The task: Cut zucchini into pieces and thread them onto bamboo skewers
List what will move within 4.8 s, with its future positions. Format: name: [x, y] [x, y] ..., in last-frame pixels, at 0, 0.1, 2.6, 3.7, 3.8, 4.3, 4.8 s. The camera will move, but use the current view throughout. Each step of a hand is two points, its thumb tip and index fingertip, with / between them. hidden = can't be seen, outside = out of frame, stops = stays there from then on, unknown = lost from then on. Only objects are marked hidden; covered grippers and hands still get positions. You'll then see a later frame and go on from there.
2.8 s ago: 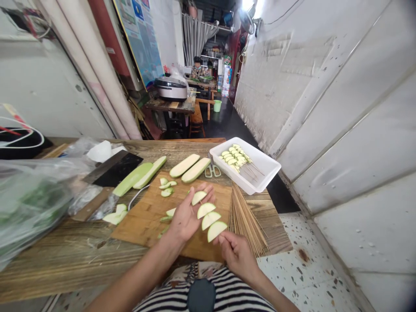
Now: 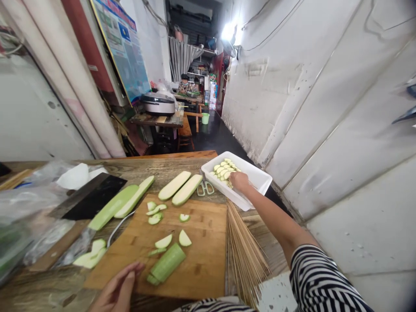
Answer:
bamboo skewer: hidden hidden hidden [234, 246] [197, 254] [198, 255] [200, 256]
large half-moon zucchini slice: [185, 238] [185, 238] hidden [172, 227] [173, 227] [176, 227] [182, 230]
right hand: [231, 180]/[232, 176] [231, 180]/[232, 176] [240, 260]/[233, 250] [216, 279]/[204, 267] stops

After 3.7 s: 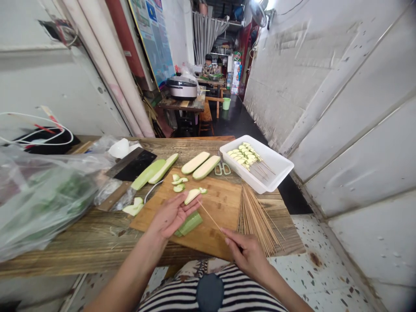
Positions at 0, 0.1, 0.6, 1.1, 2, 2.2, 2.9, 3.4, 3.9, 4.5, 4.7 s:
bamboo skewer: [247, 218] [212, 218] [213, 220] [215, 221] [216, 212] [217, 211] [218, 212] [218, 213] [223, 214] [224, 211] [222, 215]
large half-moon zucchini slice: [192, 197] [193, 197] [195, 197] [200, 200] [208, 191] [209, 192] [210, 194] [210, 195] [217, 203] [223, 213] [222, 216]
left hand: [187, 195]/[191, 192] [189, 195]/[193, 192] [192, 195]/[196, 192] [198, 197]/[200, 193] [207, 188]/[210, 185] [208, 189]/[210, 185] [209, 190]/[211, 189] [210, 190]/[211, 190] [217, 199]/[219, 198] [223, 206]/[229, 202] [225, 208]/[230, 207]
right hand: [227, 241]/[218, 230] [228, 241]/[218, 231] [228, 241]/[218, 232] [227, 239]/[216, 230] [224, 227]/[215, 224] [225, 227]/[216, 223] [225, 228]/[217, 224] [225, 228]/[217, 224] [226, 223]/[217, 223] [227, 220]/[221, 230] [226, 226]/[222, 234]

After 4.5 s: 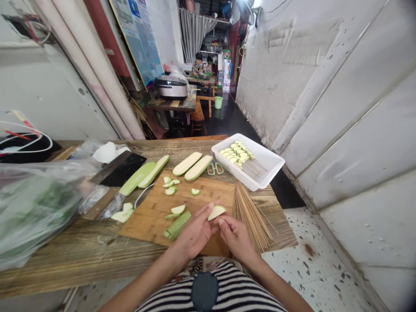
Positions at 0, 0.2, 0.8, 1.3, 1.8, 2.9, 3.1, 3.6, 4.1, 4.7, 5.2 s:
bamboo skewer: [216, 211] [214, 215] [219, 221] [227, 211] [223, 216] [221, 217] [221, 218] [222, 217] [205, 214] [204, 218] [204, 219]
large half-moon zucchini slice: [216, 212] [215, 215] [220, 222] [228, 215] [225, 220] [223, 221] [223, 222] [224, 221] [214, 227] [212, 230] [212, 230]
half-moon zucchini slice: hidden hidden hidden hidden hidden hidden hidden [195, 206] [188, 197] stops
left hand: [215, 206]/[221, 202] [217, 208]/[222, 206] [222, 213]/[229, 214] [195, 219]/[190, 205] [194, 221]/[199, 207] [193, 220]/[200, 206] [195, 220]/[199, 205] [198, 215]/[196, 200] [187, 196]/[191, 192] [187, 198]/[189, 196] [187, 198]/[188, 197]
right hand: [219, 220]/[213, 230] [219, 225]/[215, 234] [221, 230]/[220, 242] [231, 223]/[225, 227] [229, 228]/[221, 232] [227, 229]/[220, 235] [226, 230]/[220, 235] [228, 230]/[222, 237] [220, 234]/[213, 241] [218, 235]/[213, 245] [217, 236]/[212, 246]

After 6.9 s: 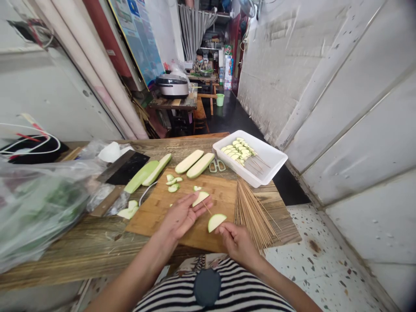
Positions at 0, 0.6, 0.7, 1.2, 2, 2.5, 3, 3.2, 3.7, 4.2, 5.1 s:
bamboo skewer: [211, 213] [211, 213] [211, 213] [212, 213] [222, 205] [211, 215] stops
large half-moon zucchini slice: [216, 222] [215, 219] [215, 219] [214, 216] [223, 210] [214, 220] stops
half-moon zucchini slice: [201, 198] [206, 204] [206, 204] [209, 207] [220, 201] [208, 211] stops
left hand: [199, 194]/[200, 195] [205, 199]/[205, 200] [205, 198]/[204, 200] [209, 203]/[215, 201] [199, 218]/[196, 210] [187, 196]/[189, 188] [185, 195]/[188, 192] [185, 194]/[188, 191] [187, 194]/[190, 192] [188, 194]/[190, 192] [190, 192]/[190, 191]
right hand: [222, 229]/[216, 238] [221, 227]/[215, 236] [221, 227]/[215, 236] [218, 224]/[213, 233] [227, 222]/[223, 225] [221, 231]/[216, 239] stops

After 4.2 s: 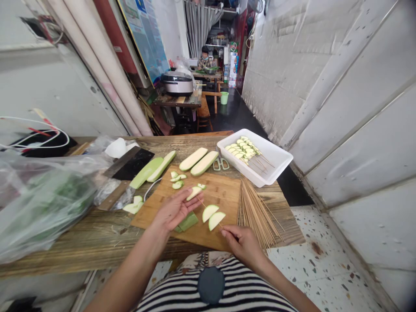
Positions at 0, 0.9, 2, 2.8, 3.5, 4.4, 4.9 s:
bamboo skewer: [213, 216] [213, 216] [213, 216] [213, 214] [217, 209] [222, 209] [220, 210]
large half-moon zucchini slice: [216, 220] [216, 220] [217, 220] [217, 218] [219, 213] [224, 214] [223, 215]
half-moon zucchini slice: [210, 212] [210, 211] [210, 211] [211, 209] [213, 205] [219, 205] [218, 206]
half-moon zucchini slice: [194, 192] [196, 192] [198, 194] [202, 196] [209, 197] [215, 197] [213, 198]
half-moon zucchini slice: hidden hidden hidden hidden hidden [176, 210] [185, 201]
left hand: [193, 191]/[194, 189] [194, 190]/[195, 189] [196, 192]/[197, 191] [199, 194]/[200, 192] [202, 192]/[205, 189] [179, 210]/[180, 206] [184, 201]/[183, 201]
right hand: [224, 232]/[218, 239] [224, 231]/[218, 238] [223, 231]/[216, 238] [223, 230]/[216, 238] [225, 225]/[217, 229] [229, 226]/[221, 224] [228, 227]/[220, 228]

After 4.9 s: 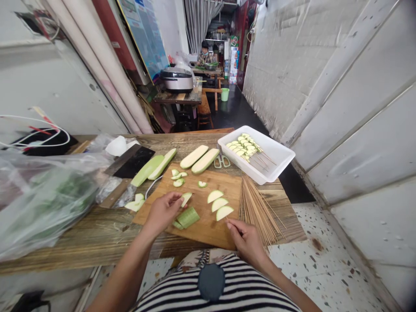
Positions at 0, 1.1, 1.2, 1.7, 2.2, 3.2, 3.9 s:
bamboo skewer: [222, 208] [219, 209] [219, 209] [218, 209] [219, 210] [213, 210] [214, 209]
half-moon zucchini slice: [219, 204] [217, 206] [216, 205] [216, 205] [216, 206] [211, 207] [212, 206]
half-moon zucchini slice: [214, 196] [213, 199] [212, 198] [212, 199] [212, 199] [205, 199] [206, 198]
half-moon zucchini slice: [186, 198] [178, 208] [177, 208] [177, 208] [177, 208] hidden hidden
small zucchini slice: [177, 177] [177, 177] [177, 177] [176, 175] [170, 176] [196, 186] [199, 186]
left hand: [185, 198]/[184, 199] [179, 208]/[182, 203] [175, 202]/[178, 199] [179, 177]/[179, 174] [175, 178]/[171, 180] [195, 188]/[195, 186] [196, 188]/[198, 185]

